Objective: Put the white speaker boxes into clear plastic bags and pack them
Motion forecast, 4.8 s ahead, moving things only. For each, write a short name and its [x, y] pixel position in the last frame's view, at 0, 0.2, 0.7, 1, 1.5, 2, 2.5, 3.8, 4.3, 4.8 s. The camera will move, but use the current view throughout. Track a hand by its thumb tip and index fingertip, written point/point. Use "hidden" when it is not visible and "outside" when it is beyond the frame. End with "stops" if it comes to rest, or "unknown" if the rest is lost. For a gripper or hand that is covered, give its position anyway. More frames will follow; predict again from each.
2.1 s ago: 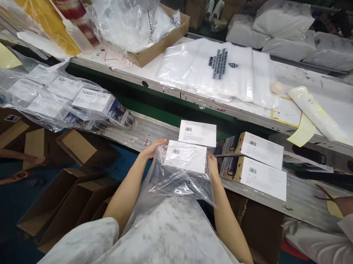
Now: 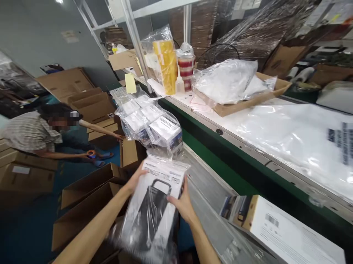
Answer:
white speaker box: [152, 205] [150, 150] [146, 137] stops
clear plastic bag: [150, 208] [150, 152] [145, 140] stops
left hand: [149, 168]/[154, 161] [133, 141]/[135, 139] unknown

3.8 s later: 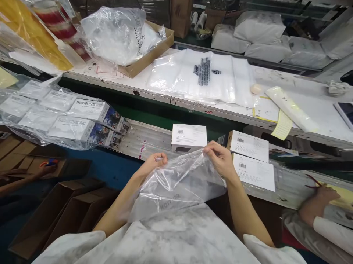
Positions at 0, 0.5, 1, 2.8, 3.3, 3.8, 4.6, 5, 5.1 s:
white speaker box: [189, 137] [189, 137] [189, 137] hidden hidden [168, 161] [123, 114] [119, 117] [119, 117]
clear plastic bag: [176, 183] [183, 178] [182, 178] hidden hidden [167, 166] [124, 114] [121, 117] [121, 117]
clear plastic bag: hidden hidden hidden hidden hidden hidden [78, 147] [131, 141] [146, 139]
left hand: [170, 158]/[166, 162] [167, 147]/[165, 155] [171, 146]/[167, 151] unknown
right hand: [203, 147]/[201, 152] [207, 153]/[205, 156] [213, 147]/[214, 156] unknown

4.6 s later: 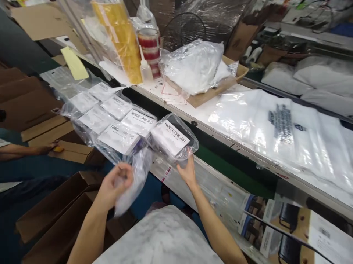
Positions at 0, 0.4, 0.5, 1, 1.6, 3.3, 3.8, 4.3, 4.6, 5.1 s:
white speaker box: [292, 253] [292, 253] [292, 253] [292, 253] [292, 253] hidden hidden [220, 256] [161, 191] [148, 159]
clear plastic bag: [134, 180] [195, 198] [210, 200] outside outside hidden hidden [212, 263] [162, 198] [149, 167]
left hand: [136, 178]/[136, 171] [200, 192]/[204, 183] [210, 180]/[218, 171] [311, 260]/[286, 238] outside unknown
right hand: [177, 163]/[187, 149] [203, 217]/[201, 186] [221, 211]/[220, 200] outside outside unknown

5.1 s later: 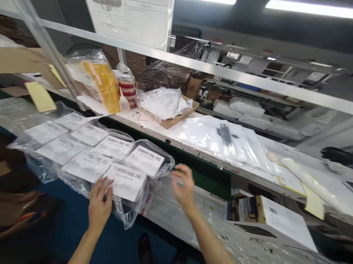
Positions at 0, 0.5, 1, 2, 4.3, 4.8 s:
white speaker box: [126, 182] [116, 182] stops
clear plastic bag: [127, 191] [115, 187] stops
clear plastic bag: hidden [231, 138] [293, 189] outside hidden hidden
left hand: [112, 189]/[114, 182] [172, 168]/[175, 165] [266, 184]/[256, 183] [245, 218]/[229, 216] unknown
right hand: [174, 175]/[171, 172] [215, 127]/[211, 131] [331, 198]/[305, 198] outside unknown

